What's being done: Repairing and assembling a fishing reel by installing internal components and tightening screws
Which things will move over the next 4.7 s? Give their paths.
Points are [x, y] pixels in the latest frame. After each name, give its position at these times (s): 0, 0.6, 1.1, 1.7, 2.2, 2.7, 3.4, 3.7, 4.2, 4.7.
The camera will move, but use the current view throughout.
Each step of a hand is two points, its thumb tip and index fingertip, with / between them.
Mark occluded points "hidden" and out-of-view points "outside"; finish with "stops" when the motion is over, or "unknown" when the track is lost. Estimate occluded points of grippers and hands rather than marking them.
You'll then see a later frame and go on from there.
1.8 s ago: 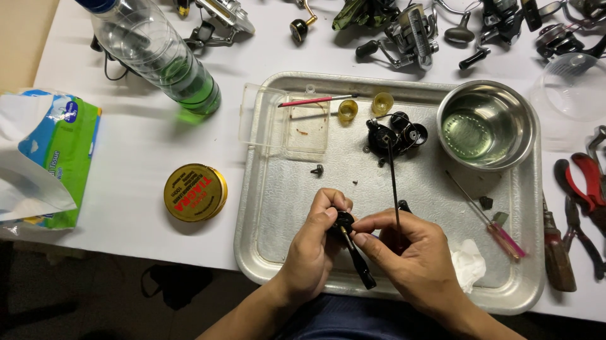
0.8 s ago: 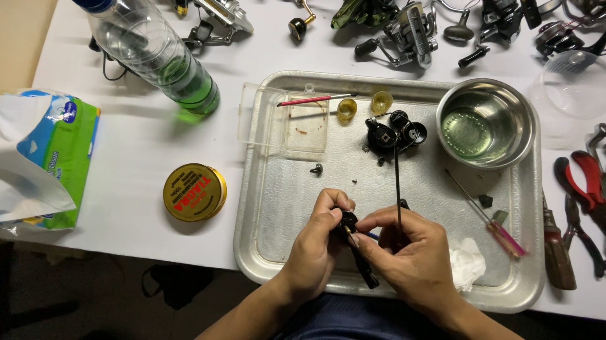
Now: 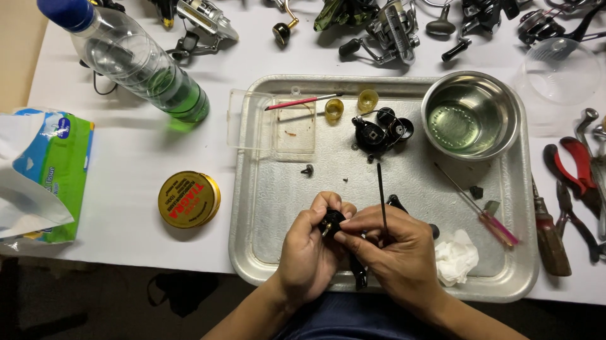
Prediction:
black fishing reel body with shaft: [332, 227] [335, 227] [337, 228] [337, 229] [338, 228] [302, 225] [305, 224] [315, 226] [342, 238] [334, 228]
long screwdriver with clear and red handle: [383, 215] [389, 209] [394, 210] [396, 208] [392, 213] [398, 178] [348, 173] [365, 177] [406, 185] [415, 196]
tiny dark screw: [345, 179] [345, 179] [345, 179] [345, 179] [345, 179] [345, 179] [343, 183] [343, 184] [353, 206] hidden
left hand: [323, 210]/[335, 210] [323, 218]/[334, 213] [326, 227]/[335, 212] [332, 228]/[336, 213] [334, 228]/[336, 213] [288, 217]/[297, 207] [296, 211]/[298, 206] [305, 203]/[316, 207] [349, 208]/[349, 216] [339, 206]/[337, 210]
right hand: [339, 238]/[344, 228] [344, 237]/[348, 228] [347, 239]/[350, 230] [348, 236]/[352, 228] [346, 240]/[349, 230] [382, 196]/[378, 189] [347, 180]/[349, 177] [345, 189]/[347, 188] [357, 214]/[355, 209] [431, 215]/[405, 195]

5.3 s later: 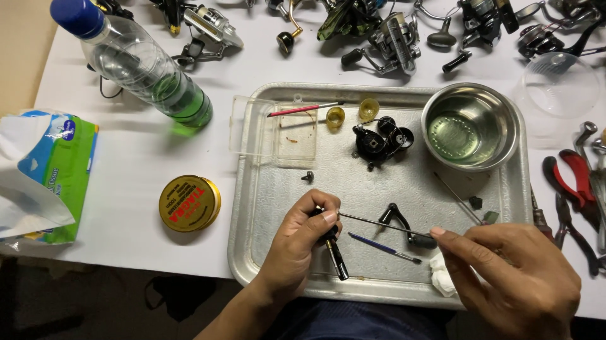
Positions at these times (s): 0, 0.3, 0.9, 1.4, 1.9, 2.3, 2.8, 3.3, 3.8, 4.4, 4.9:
black fishing reel body with shaft: [329, 235] [327, 237] [324, 231] [322, 230] [316, 223] [304, 227] [281, 233] [280, 230] [294, 223] [315, 227] [328, 235]
long screwdriver with clear and red handle: [426, 235] [428, 237] [440, 249] [434, 249] [421, 245] [430, 226] [348, 176] [347, 177] [351, 175] [394, 182] [392, 198]
tiny dark screw: hidden hidden hidden hidden [346, 219] [341, 186] [341, 186] hidden hidden [354, 228] [345, 237]
left hand: [333, 215]/[331, 220] [335, 216]/[330, 222] [348, 231]/[346, 234] [346, 230]/[344, 233] [337, 220]/[337, 226] [309, 209]/[310, 216] [272, 222]/[281, 225] [274, 216]/[282, 218] [288, 205]/[298, 206] [314, 207]/[319, 210] [328, 211]/[334, 216]
right hand: [446, 240]/[440, 227] [448, 243]/[441, 228] [459, 261]/[449, 239] [447, 256]/[444, 242] [429, 257]/[423, 247] [437, 236]/[431, 224] [348, 191]/[349, 188] [350, 194]/[348, 189] [351, 193]/[362, 189] [360, 228]/[367, 220] [359, 244]/[358, 232]

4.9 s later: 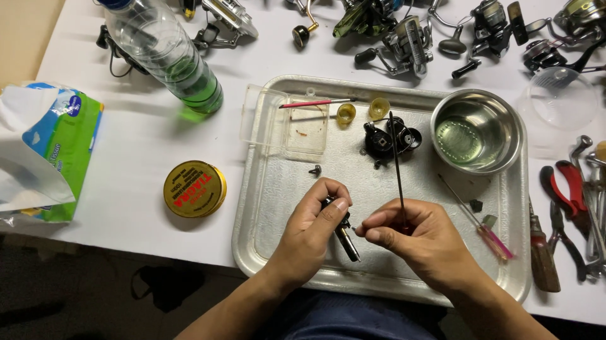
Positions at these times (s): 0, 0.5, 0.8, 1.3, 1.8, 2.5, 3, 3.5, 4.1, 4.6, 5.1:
black fishing reel body with shaft: [340, 225] [343, 230] [346, 231] [348, 232] [346, 230] [351, 236] [354, 238] [337, 222] [336, 215] stops
long screwdriver with clear and red handle: [401, 194] [398, 190] [395, 191] [398, 192] [404, 191] [411, 188] [406, 185] [446, 213] [446, 240] stops
left hand: [342, 201]/[347, 207] [348, 203]/[350, 210] [352, 204]/[354, 209] [354, 206]/[354, 213] [356, 210]/[365, 215] [364, 215]/[370, 223] [365, 213]/[369, 228] [342, 196]/[349, 210] [338, 191]/[346, 204] [341, 192]/[349, 205] [344, 194]/[349, 207]
right hand: [367, 236]/[366, 226] [367, 233]/[369, 228] [363, 234]/[364, 228] [362, 234]/[365, 227] [362, 233]/[369, 225] [366, 237]/[383, 227] [367, 237]/[380, 225] [449, 232]/[431, 206] [463, 242]/[464, 234] [454, 241]/[455, 231] [459, 244]/[459, 233]

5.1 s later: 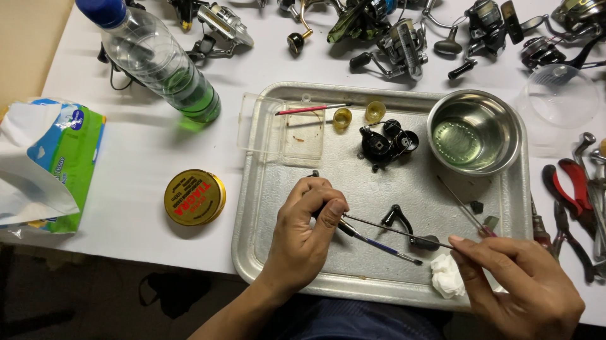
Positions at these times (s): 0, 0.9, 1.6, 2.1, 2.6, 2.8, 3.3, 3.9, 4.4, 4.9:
black fishing reel body with shaft: [334, 222] [326, 149] [328, 165] [327, 165] [319, 162] [321, 167] [326, 173] [321, 167] [323, 170] [326, 177]
long screwdriver with clear and red handle: [440, 245] [451, 154] [451, 171] [451, 167] [443, 162] [441, 166] [444, 171] [438, 167] [435, 195] [437, 204]
left hand: [338, 200]/[345, 213] [340, 166]/[345, 142] [344, 187]/[349, 160] [341, 186]/[347, 162] [334, 182]/[339, 158] [336, 189]/[342, 163] [340, 198]/[347, 170] [334, 183]/[336, 157] [338, 185]/[344, 168] [340, 191]/[348, 176]
right hand: [457, 248]/[457, 236] [485, 170]/[477, 159] [484, 173]/[475, 177] [467, 184]/[480, 170] [461, 179]/[463, 167] [469, 172]/[461, 175] [465, 183]/[485, 161] [460, 184]/[464, 171] [462, 204]/[449, 204] [462, 217]/[445, 222]

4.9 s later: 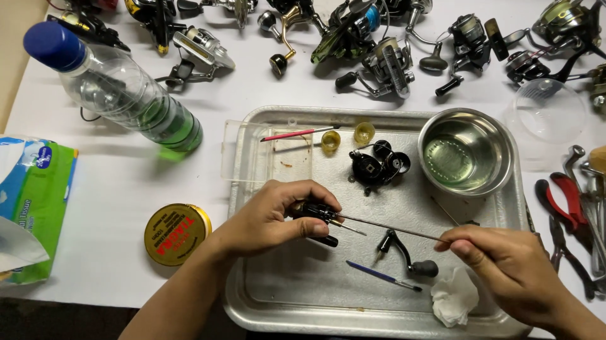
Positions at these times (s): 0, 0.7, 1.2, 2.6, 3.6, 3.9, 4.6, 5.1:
black fishing reel body with shaft: [313, 213] [317, 216] [308, 198] [303, 185] [310, 194] [309, 190] [316, 189] [318, 190]
long screwdriver with clear and red handle: [431, 237] [425, 234] [434, 225] [353, 226] stops
black reel rotor with bail wire: [367, 168] [367, 168] [367, 168] [367, 168] [368, 172] [374, 172] [380, 191] [364, 192]
left hand: [329, 229]/[337, 211] [334, 235]/[339, 216] [321, 210]/[325, 191] [306, 176]/[312, 166] [311, 185]/[324, 175] [308, 187]/[322, 173] [312, 189]/[320, 168] [313, 192]/[321, 170]
right hand: [457, 246]/[440, 249] [443, 245]/[423, 230] [432, 239]/[424, 228] [518, 209]/[531, 203] [386, 168]/[346, 149] [388, 198]/[358, 146] [382, 227]/[400, 152] [365, 226]/[379, 156]

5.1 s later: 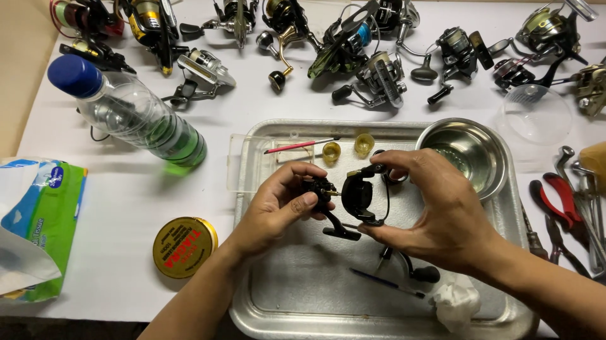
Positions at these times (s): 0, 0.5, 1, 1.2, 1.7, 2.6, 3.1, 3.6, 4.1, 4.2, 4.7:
black fishing reel body with shaft: [320, 195] [319, 194] [321, 195] [321, 196] [320, 195] [321, 196] [322, 199] [314, 198] [315, 204] [315, 208] [316, 211]
black reel rotor with bail wire: [364, 195] [362, 194] [363, 196] [364, 197] [370, 196] [360, 200] [352, 201] [345, 199] [349, 200] [350, 202] [350, 207]
left hand: [315, 197]/[322, 176] [315, 198]/[322, 176] [316, 198]/[324, 176] [317, 198]/[325, 177] [313, 196]/[323, 176] [316, 196]/[324, 177] [316, 200]/[326, 178] [325, 211]/[324, 184] [332, 220]/[322, 197] [335, 224]/[323, 199] [335, 222]/[327, 209]
right hand: [366, 227]/[376, 160] [365, 225]/[376, 158] [365, 226]/[375, 160] [364, 224]/[376, 164] [374, 235]/[384, 159] [363, 233]/[371, 164] [357, 231]/[363, 165] [354, 230]/[359, 163] [352, 242]/[361, 172] [354, 242]/[363, 175] [351, 245]/[367, 180]

